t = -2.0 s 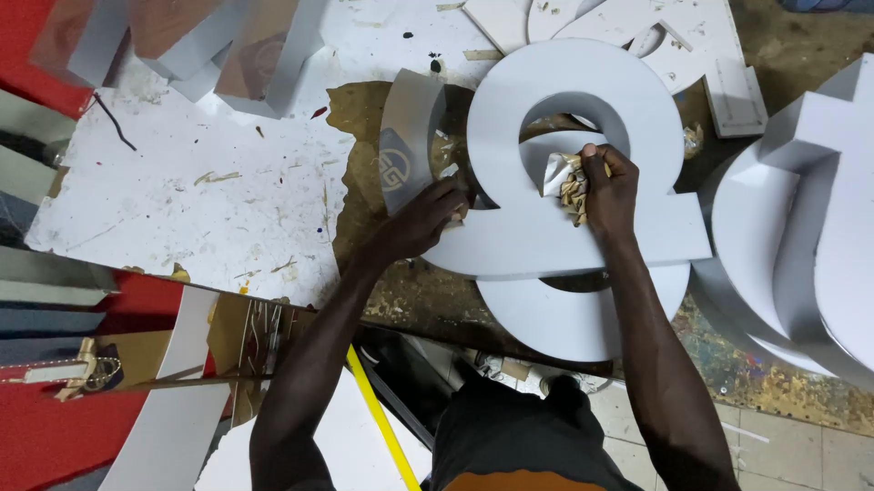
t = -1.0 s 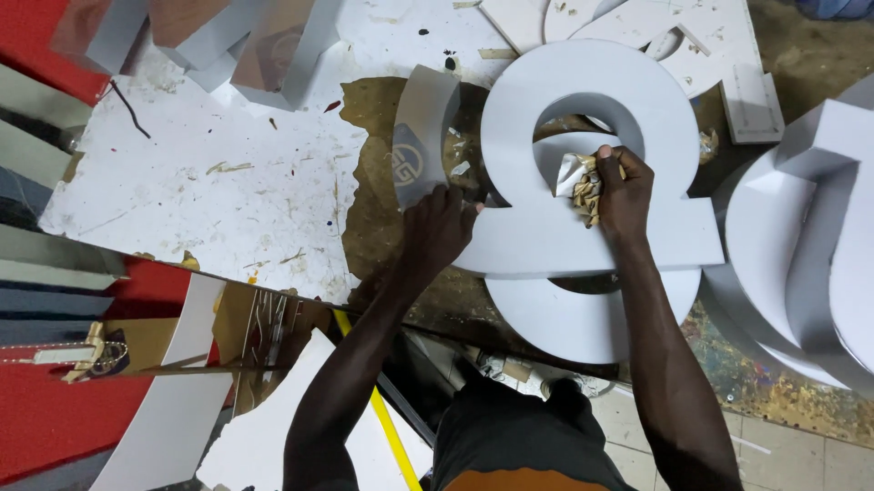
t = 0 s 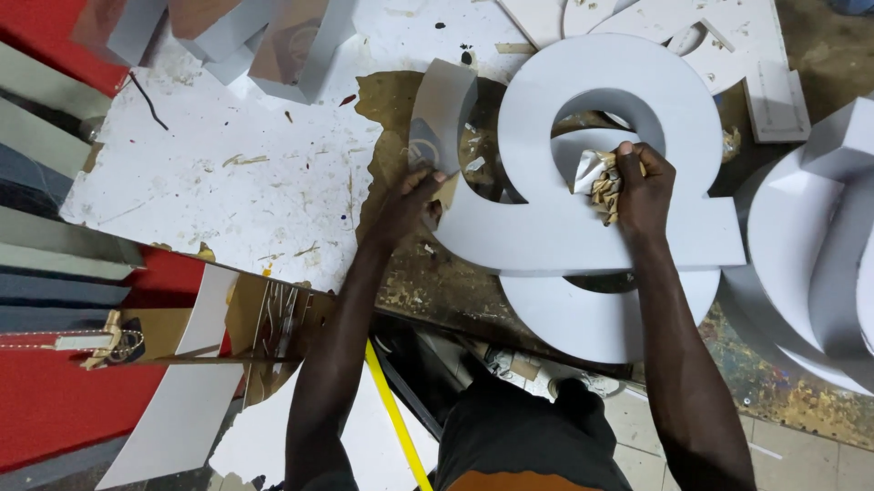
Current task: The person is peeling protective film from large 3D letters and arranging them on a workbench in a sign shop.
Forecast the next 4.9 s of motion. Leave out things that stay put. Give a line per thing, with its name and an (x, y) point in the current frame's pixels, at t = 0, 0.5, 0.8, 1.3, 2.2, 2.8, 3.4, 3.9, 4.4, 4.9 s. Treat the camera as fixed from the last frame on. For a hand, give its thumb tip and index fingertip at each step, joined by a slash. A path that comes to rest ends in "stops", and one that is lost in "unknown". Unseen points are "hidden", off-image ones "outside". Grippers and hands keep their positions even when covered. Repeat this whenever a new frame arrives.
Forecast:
large white 3D letter g: (556, 210) (564, 211) (571, 209) (544, 207) (537, 195) (534, 188) (540, 201) (539, 206) (549, 221) (537, 215)
crumpled bunch of tan and silver film: (599, 184) (553, 226) (538, 233) (536, 213) (479, 227) (467, 202) (457, 190) (436, 155) (447, 112) (496, 102)
wide strip of tan-backed protective film: (438, 130) (443, 124) (444, 125) (432, 129) (427, 131) (429, 124) (426, 137) (402, 118) (423, 70) (484, 42)
left hand: (448, 171)/(443, 191) (431, 161)/(428, 173) (485, 208)/(441, 173) (446, 191)/(444, 188) (448, 185)/(439, 195) (437, 143)/(431, 159) (440, 108)/(432, 90) (404, 120)/(408, 128) (427, 171)/(424, 142) (434, 140)/(427, 119)
right hand: (624, 140)/(613, 164) (544, 179)/(550, 196) (534, 190)/(536, 210) (545, 162)/(535, 178) (449, 202)/(453, 160) (445, 175)/(461, 181) (426, 162)/(435, 158) (401, 124)/(420, 135) (431, 64)/(444, 86) (506, 40)/(508, 54)

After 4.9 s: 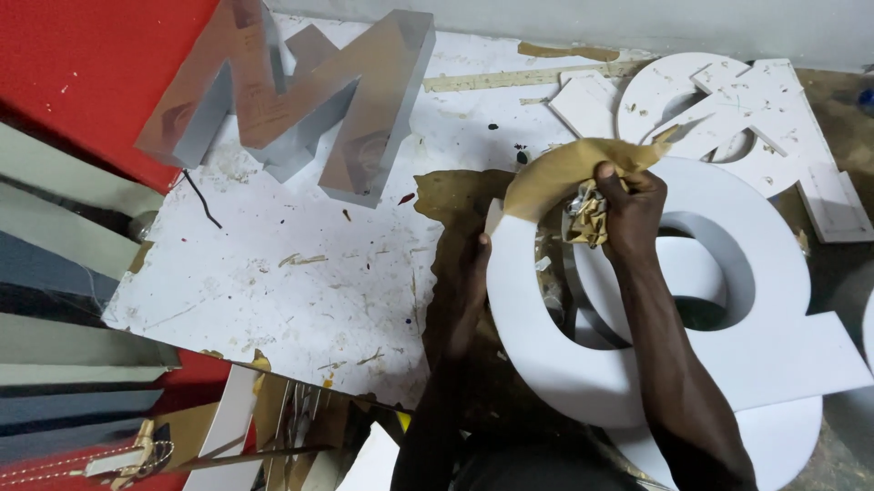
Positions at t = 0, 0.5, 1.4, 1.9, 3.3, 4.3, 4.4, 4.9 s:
large white 3D letter g: (627, 323) (624, 314) (627, 311) (617, 311) (613, 311) (616, 307) stops
crumpled bunch of tan and silver film: (587, 218) (624, 213) (563, 221) (564, 222) (566, 223) (562, 224) stops
wide strip of tan-backed protective film: (574, 164) (665, 137) (569, 161) (559, 163) (562, 163) (549, 168) stops
left hand: (507, 243)/(502, 224) (495, 227)/(482, 221) (488, 224)/(488, 212) (518, 199)/(509, 188) (510, 193)/(495, 194) (494, 191)/(511, 182) (492, 189)/(506, 186) (480, 194)/(485, 189)
right hand: (600, 164)/(597, 174) (656, 154)/(650, 147) (562, 164)/(570, 190) (555, 163)/(561, 186) (553, 163)/(561, 188) (547, 172)/(556, 193) (546, 176)/(556, 197) (543, 179)/(552, 197)

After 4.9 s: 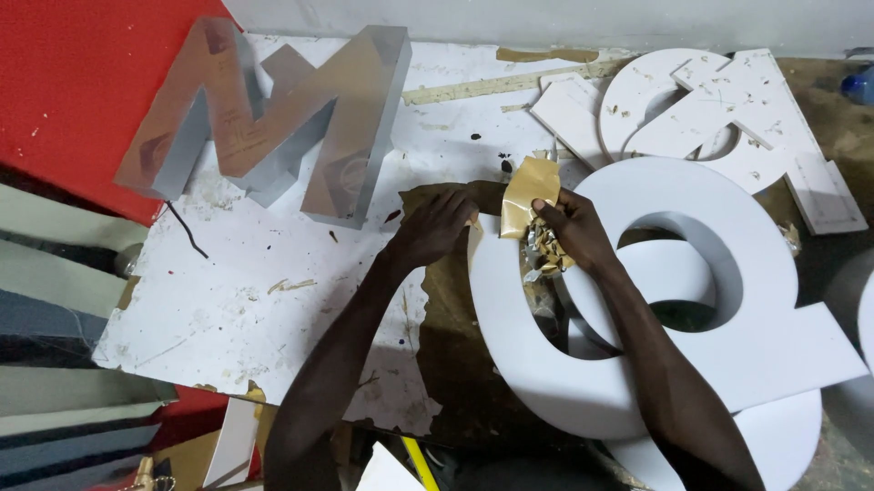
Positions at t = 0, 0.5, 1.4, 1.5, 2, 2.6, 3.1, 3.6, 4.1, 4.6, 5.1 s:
crumpled bunch of tan and silver film: (546, 250) (545, 251) (543, 257) (543, 258) (540, 248) (529, 261) (540, 252) (523, 269) (523, 263) stops
left hand: (466, 219)/(470, 214) (451, 223)/(456, 222) (408, 259)/(410, 259) (408, 261)/(409, 262) (481, 231)/(487, 235) (514, 218)/(504, 191) (465, 264)/(475, 258) (458, 276)/(471, 269) (457, 285)/(473, 271) (457, 276)/(472, 270) (448, 279)/(472, 268)
right hand: (527, 204)/(538, 222) (525, 205)/(531, 219) (519, 210)/(537, 226) (519, 211)/(536, 224) (532, 205)/(533, 195) (511, 216)/(520, 228) (530, 199)/(535, 210) (501, 233)/(503, 226) (511, 229)/(510, 223) stops

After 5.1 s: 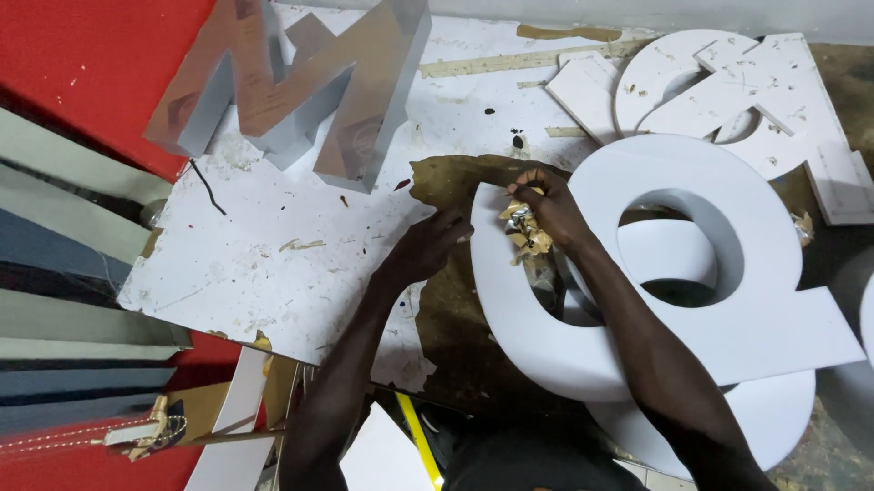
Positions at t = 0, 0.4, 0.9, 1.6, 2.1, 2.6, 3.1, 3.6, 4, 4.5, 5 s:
large white 3D letter g: (613, 303) (617, 305) (620, 308) (619, 311) (618, 311) (622, 305) (623, 306) (622, 307) (625, 313) (630, 319) (632, 324)
crumpled bunch of tan and silver film: (526, 229) (526, 231) (521, 236) (523, 236) (510, 263) (501, 266) (502, 266) (504, 268) (500, 271) stops
left hand: (449, 243)/(473, 233) (455, 259)/(458, 257) (481, 287)/(478, 284) (474, 295)/(477, 300) (476, 294)/(474, 289) (478, 288)/(475, 299) (476, 297)/(477, 301) (476, 294)/(471, 274) (485, 292)/(469, 272) (512, 276)/(489, 265) (469, 289)/(476, 295)
right hand: (509, 192)/(513, 190) (508, 192)/(511, 188) (504, 198)/(504, 192) (509, 202)/(505, 192) (490, 226)/(489, 220) (481, 231)/(481, 226) (483, 230)/(481, 226) (486, 230)/(485, 226) (483, 235)/(481, 231) stops

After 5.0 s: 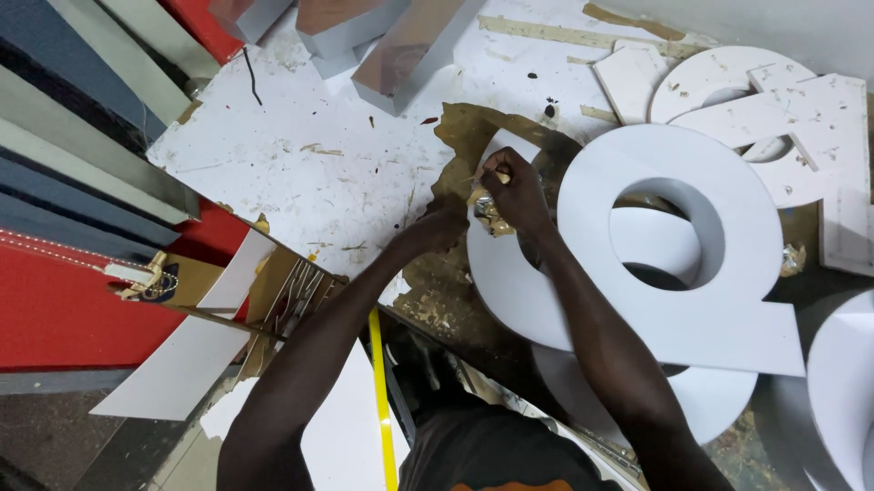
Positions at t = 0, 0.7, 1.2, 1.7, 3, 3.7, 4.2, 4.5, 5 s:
left hand: (461, 226)/(466, 236) (481, 234)/(469, 226) (471, 218)/(471, 235) (471, 216)/(470, 226) (475, 225)/(473, 225) (471, 224)/(468, 234) (478, 229)/(470, 231) (479, 231)/(468, 229) (468, 233)/(470, 237)

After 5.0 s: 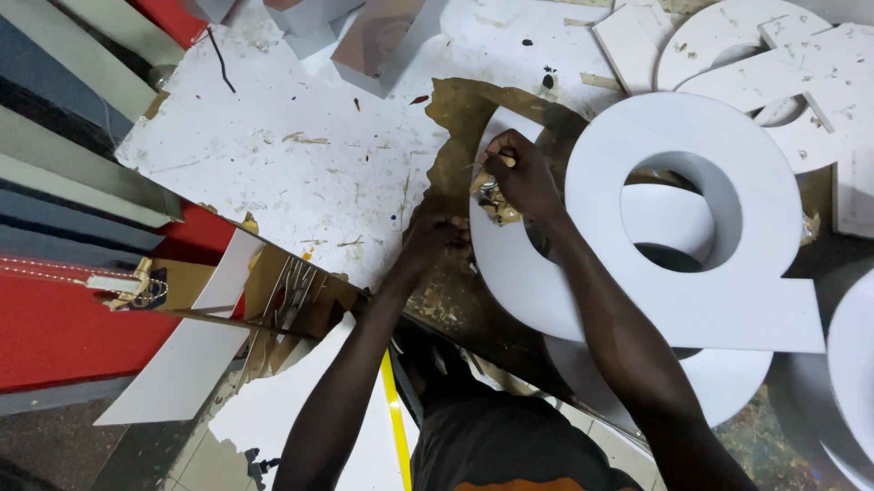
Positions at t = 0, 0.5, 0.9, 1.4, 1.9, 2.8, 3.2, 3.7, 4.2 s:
large white 3D letter g: (605, 255) (604, 259) (604, 261) (604, 257) (605, 255) (601, 257) (583, 249) stops
crumpled bunch of tan and silver film: (494, 199) (494, 202) (494, 202) (494, 201) (495, 199) (531, 184) (733, 241) outside hidden
left hand: (469, 226)/(471, 230) (473, 230)/(473, 230) (467, 219)/(465, 220) (469, 217)/(472, 235) (465, 213)/(468, 216) (482, 207)/(489, 206) (652, 210)/(663, 212) (814, 179)/(838, 202) (772, 155)/(788, 177)
right hand: (484, 157)/(485, 154) (482, 156)/(484, 156) (482, 157)/(484, 155) (483, 157)/(484, 154) (488, 159)/(485, 156) (530, 138)/(530, 134) (757, 189)/(753, 191) outside (794, 207)/(826, 191)

